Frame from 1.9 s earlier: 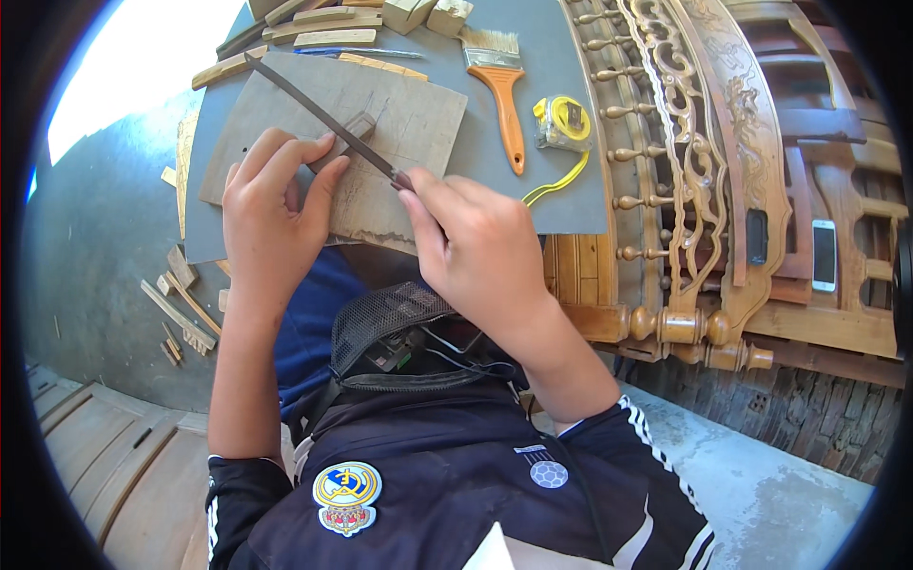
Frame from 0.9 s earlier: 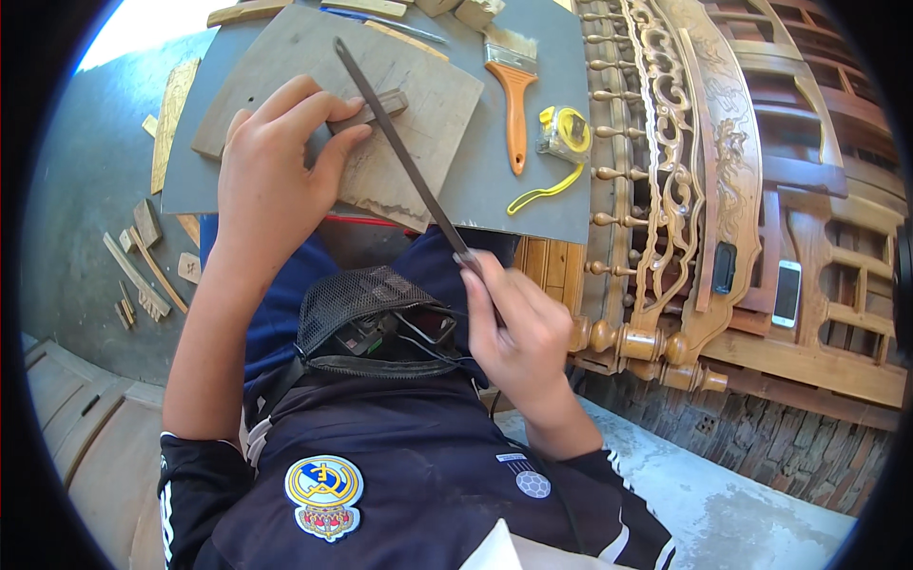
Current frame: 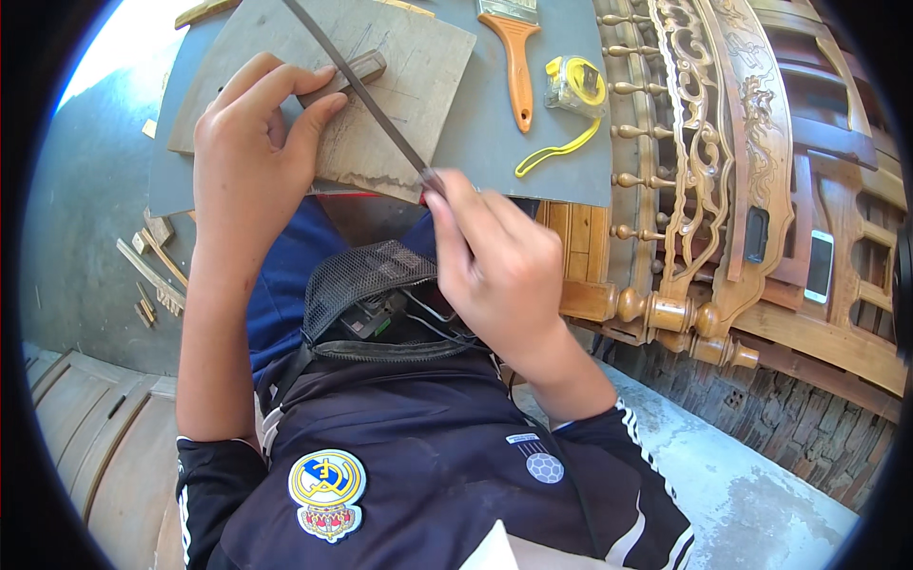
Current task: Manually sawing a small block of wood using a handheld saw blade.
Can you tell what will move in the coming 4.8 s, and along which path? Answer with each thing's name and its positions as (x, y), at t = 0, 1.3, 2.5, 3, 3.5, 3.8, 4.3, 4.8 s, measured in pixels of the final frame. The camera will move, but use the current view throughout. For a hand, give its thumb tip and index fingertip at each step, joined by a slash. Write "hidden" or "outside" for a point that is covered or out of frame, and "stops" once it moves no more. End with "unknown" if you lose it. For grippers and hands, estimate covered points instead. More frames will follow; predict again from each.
dark saw blade with wooden handle: (371, 105) (417, 160) (379, 85) (364, 78) (387, 108) (377, 95) (361, 70) (369, 96)
left hand: (334, 97)/(327, 70) (337, 97)/(323, 83) (353, 103)/(345, 85) (348, 99)/(336, 87) (344, 96)/(334, 77) (346, 97)/(332, 83) stops
right hand: (440, 210)/(443, 176) (484, 274)/(490, 240) (431, 200)/(436, 164) (435, 181)/(438, 151) (463, 219)/(469, 186) (446, 205)/(450, 174) (435, 178)/(437, 143) (446, 207)/(451, 177)

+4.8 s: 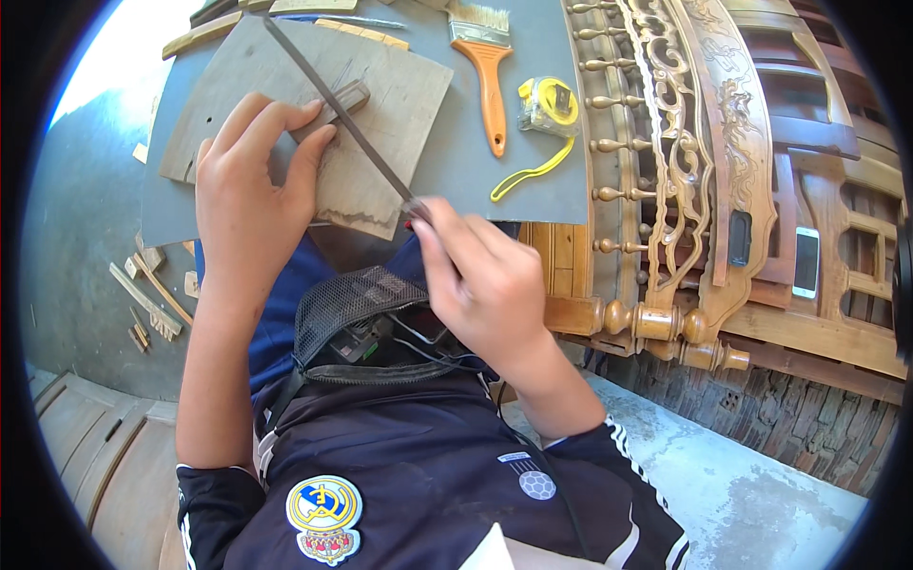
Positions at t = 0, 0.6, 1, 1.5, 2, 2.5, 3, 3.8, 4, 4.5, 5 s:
dark saw blade with wooden handle: (349, 127) (352, 118) (395, 164) (362, 127) (317, 80) (350, 98) (362, 111) (408, 151) (391, 151) stops
left hand: (322, 132)/(311, 120) (325, 126)/(315, 107) (328, 127)/(313, 114) (337, 138)/(326, 122) (329, 142)/(326, 125) (349, 148)/(338, 135) (351, 152)/(344, 138) (341, 141)/(332, 122) (336, 135)/(328, 118) (336, 137)/(326, 122) (341, 137)/(332, 117)
right hand: (427, 233)/(431, 204) (428, 218)/(430, 190) (467, 276)/(470, 244) (423, 228)/(426, 194) (388, 178)/(394, 147) (423, 211)/(427, 179) (434, 220)/(438, 196) (487, 239)/(490, 214) (460, 254)/(463, 225) (455, 246)/(456, 218) (450, 259)/(460, 221)

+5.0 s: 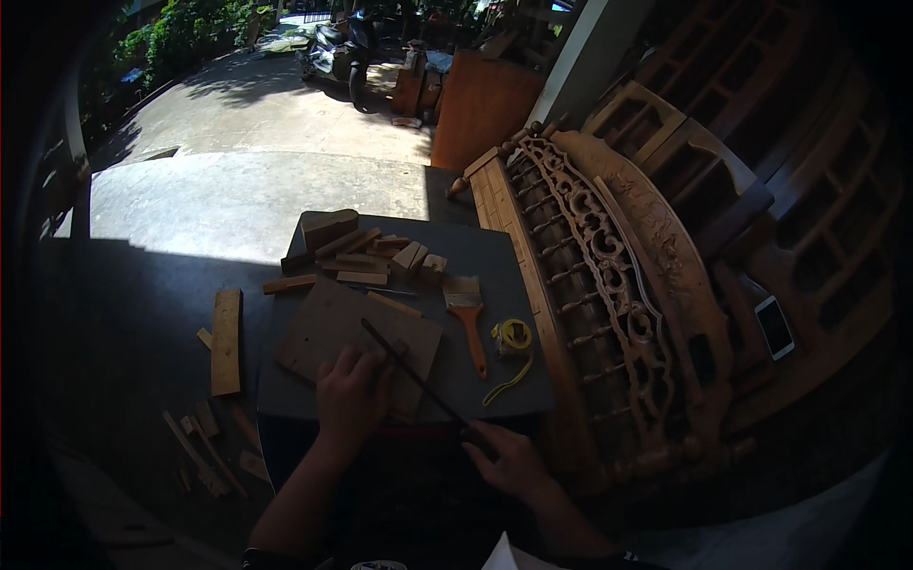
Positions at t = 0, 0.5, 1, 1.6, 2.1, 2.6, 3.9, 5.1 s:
dark saw blade with wooden handle: (418, 379) (415, 398) (410, 391) (387, 367) (404, 350) (392, 351) (395, 363) (387, 339)
left hand: (386, 373)/(380, 360) (387, 388)/(380, 374) (380, 385)/(375, 373) (383, 385)/(376, 374) (405, 379)/(397, 371) (393, 380)/(386, 370) (391, 378)/(383, 371) (402, 382)/(394, 379)
right hand: (464, 448)/(468, 423) (470, 458)/(479, 440) (463, 452)/(464, 434) (433, 428)/(427, 411) (452, 408)/(450, 401) (449, 416)/(448, 406) (450, 424)/(450, 416) (429, 400)/(428, 391)

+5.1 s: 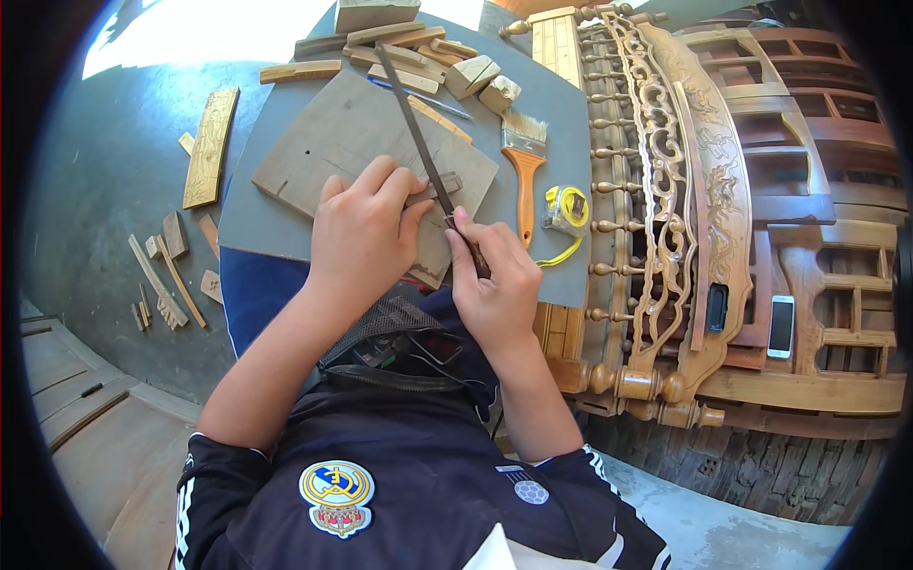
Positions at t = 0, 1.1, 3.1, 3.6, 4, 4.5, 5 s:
dark saw blade with wooden handle: (421, 144) (427, 171) (465, 231) (441, 197) (435, 196) (434, 178) (451, 176)
left hand: (425, 204)/(416, 197) (419, 213)/(411, 190) (416, 209)/(406, 190) (410, 205)/(402, 186) (409, 202)/(399, 182) (415, 204)/(403, 184) (434, 200)/(414, 181)
right hand: (452, 236)/(456, 224) (471, 259)/(475, 243) (513, 318)/(517, 303) (495, 277)/(500, 261) (480, 283)/(488, 266) (492, 255)/(500, 233) (503, 248)/(512, 233)

